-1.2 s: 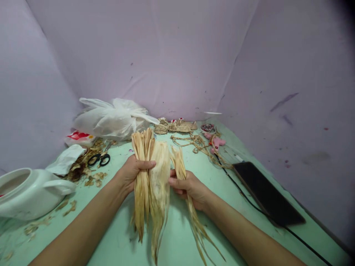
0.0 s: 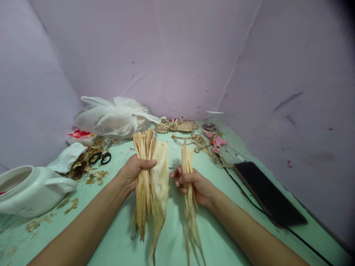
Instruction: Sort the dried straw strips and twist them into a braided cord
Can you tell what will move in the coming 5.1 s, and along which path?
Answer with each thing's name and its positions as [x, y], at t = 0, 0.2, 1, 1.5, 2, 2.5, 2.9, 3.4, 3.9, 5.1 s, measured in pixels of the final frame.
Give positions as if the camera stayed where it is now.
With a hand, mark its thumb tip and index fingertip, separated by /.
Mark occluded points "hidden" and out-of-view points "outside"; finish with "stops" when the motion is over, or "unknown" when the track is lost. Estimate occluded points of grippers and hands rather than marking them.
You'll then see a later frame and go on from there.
thick bundle of dried corn husks: [148, 181] [152, 185] [157, 197] [151, 187] [145, 187] [159, 189] [159, 191] [153, 189] [142, 184] [162, 194]
bundle of thin corn husk strips: [190, 194] [190, 196] [186, 197] [189, 193] [211, 170] [189, 191] [188, 192] [190, 188] [223, 174] [189, 192]
left hand: [158, 164]/[160, 156] [165, 169]/[167, 160] [172, 186]/[180, 181] [167, 179]/[171, 170] [161, 171]/[160, 164] [175, 176]/[175, 168] [174, 179]/[174, 170] [171, 175]/[172, 171] [158, 169]/[155, 163] [175, 184]/[181, 171]
right hand: [178, 182]/[178, 173] [172, 177]/[174, 175] [171, 184]/[176, 188] [178, 174]/[173, 176] [206, 153]/[206, 158] [171, 176]/[175, 177] [171, 179]/[177, 182] [178, 174]/[174, 176] [221, 149]/[219, 148] [176, 184]/[181, 182]

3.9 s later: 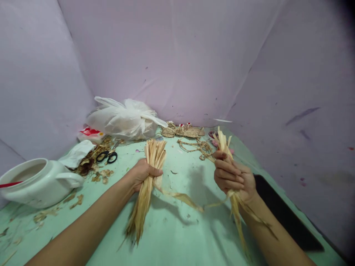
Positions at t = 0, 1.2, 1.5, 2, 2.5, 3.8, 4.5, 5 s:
thick bundle of dried corn husks: [146, 186] [167, 199] [153, 188] [139, 187] [161, 194] [162, 202] [162, 201] [161, 197]
bundle of thin corn husk strips: [232, 185] [194, 200] [203, 189] [236, 182] [195, 199] [195, 203] [194, 200] [193, 200]
left hand: [164, 173]/[161, 166] [181, 190]/[187, 177] [169, 176]/[167, 171] [157, 172]/[157, 166] [171, 183]/[173, 176] [179, 188]/[177, 180] [177, 189]/[179, 181] [170, 183]/[170, 177]
right hand: [231, 158]/[229, 157] [181, 191]/[186, 189] [198, 175]/[200, 171] [242, 157]/[228, 152] [179, 180]/[181, 178] [178, 187]/[182, 189] [178, 186]/[183, 191] [183, 187]/[185, 191]

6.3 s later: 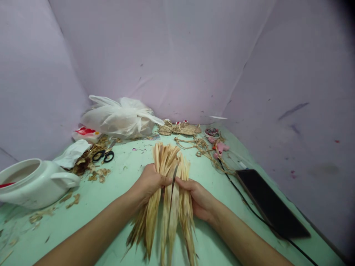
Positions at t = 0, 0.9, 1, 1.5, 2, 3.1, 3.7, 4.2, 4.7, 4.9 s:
thick bundle of dried corn husks: [154, 198] [161, 199] [160, 196] [161, 193] [154, 189] [149, 189] [153, 190] [156, 193] [158, 193] [160, 191]
bundle of thin corn husk strips: [185, 203] [194, 199] [194, 199] [195, 196] [195, 192] [194, 196] [193, 196] [196, 199] [191, 196] [191, 195]
left hand: [172, 182]/[172, 174] [176, 185]/[180, 180] [174, 181]/[178, 177] [179, 181]/[179, 171] [169, 176]/[169, 172] [168, 171]/[162, 169] [170, 176]/[167, 171] [174, 180]/[173, 173] [176, 180]/[175, 174] [180, 184]/[180, 176]
right hand: [175, 179]/[169, 186] [180, 172]/[183, 177] [181, 172]/[184, 176] [180, 174]/[184, 177] [181, 173]/[184, 176] [176, 178]/[182, 182] [181, 172]/[178, 175] [178, 178]/[181, 178] [174, 182]/[178, 181] [172, 183]/[178, 185]

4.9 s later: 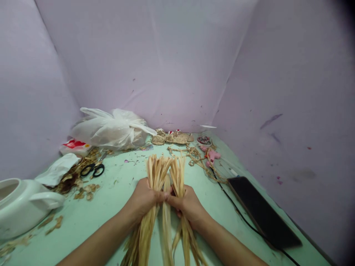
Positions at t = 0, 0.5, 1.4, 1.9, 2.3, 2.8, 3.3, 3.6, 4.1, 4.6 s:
thick bundle of dried corn husks: [150, 208] [153, 209] [109, 182] [148, 212] [151, 215] [152, 214] [153, 207] [154, 208] [144, 202] [153, 208]
bundle of thin corn husk strips: [183, 211] [182, 210] [231, 185] [176, 217] [187, 216] [186, 217] [182, 207] [183, 208] [221, 190] [187, 209]
left hand: [171, 199]/[172, 190] [169, 200]/[174, 188] [131, 166]/[125, 164] [168, 196]/[168, 194] [170, 196]/[172, 190] [170, 197]/[173, 187] [171, 198]/[178, 191] [167, 196]/[172, 193] [155, 184]/[155, 179] [170, 194]/[174, 186]
right hand: [163, 198]/[170, 199] [166, 199]/[171, 199] [225, 168]/[226, 163] [171, 204]/[165, 200] [173, 186]/[176, 187] [171, 187]/[176, 193] [165, 195]/[172, 201] [170, 196]/[171, 200] [216, 172]/[211, 176] [169, 193]/[175, 194]

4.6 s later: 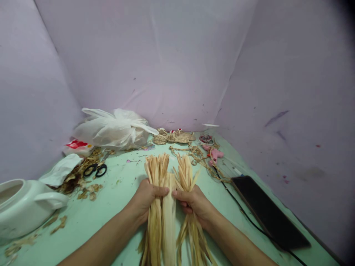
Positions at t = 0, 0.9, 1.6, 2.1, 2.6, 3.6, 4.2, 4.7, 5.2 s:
thick bundle of dried corn husks: [156, 207] [158, 212] [156, 209] [154, 208] [151, 208] [155, 212] [154, 215] [72, 183] [144, 204]
bundle of thin corn husk strips: [190, 208] [188, 211] [215, 187] [192, 213] [190, 212] [187, 214] [185, 216] [187, 211] [182, 219]
left hand: [173, 192]/[176, 185] [172, 201]/[176, 188] unknown
right hand: [172, 192]/[178, 193] [176, 201]/[175, 198] [209, 171]/[210, 166] [179, 192]/[181, 189] [175, 193]/[176, 194] [171, 198]/[175, 200] [173, 197]/[173, 197] [177, 193]/[176, 190] [173, 202]/[165, 194]

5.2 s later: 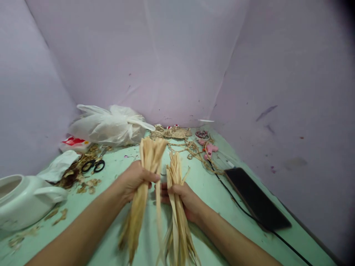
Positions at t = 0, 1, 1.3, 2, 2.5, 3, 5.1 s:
thick bundle of dried corn husks: [141, 194] [155, 203] [154, 203] [148, 200] [152, 203] [150, 203] hidden
bundle of thin corn husk strips: [177, 207] [187, 200] [186, 200] [187, 200] [185, 200] [183, 200] [181, 194]
left hand: [158, 180]/[155, 174] [170, 184]/[172, 185] [170, 183]/[171, 182] [162, 180]/[162, 181] [170, 185]/[170, 180] [165, 185]/[171, 179] unknown
right hand: [169, 192]/[161, 185] [172, 176]/[177, 182] [172, 176]/[174, 178] [175, 177]/[176, 178] [170, 180]/[172, 180] [170, 182]/[171, 182] [170, 184]/[167, 180]

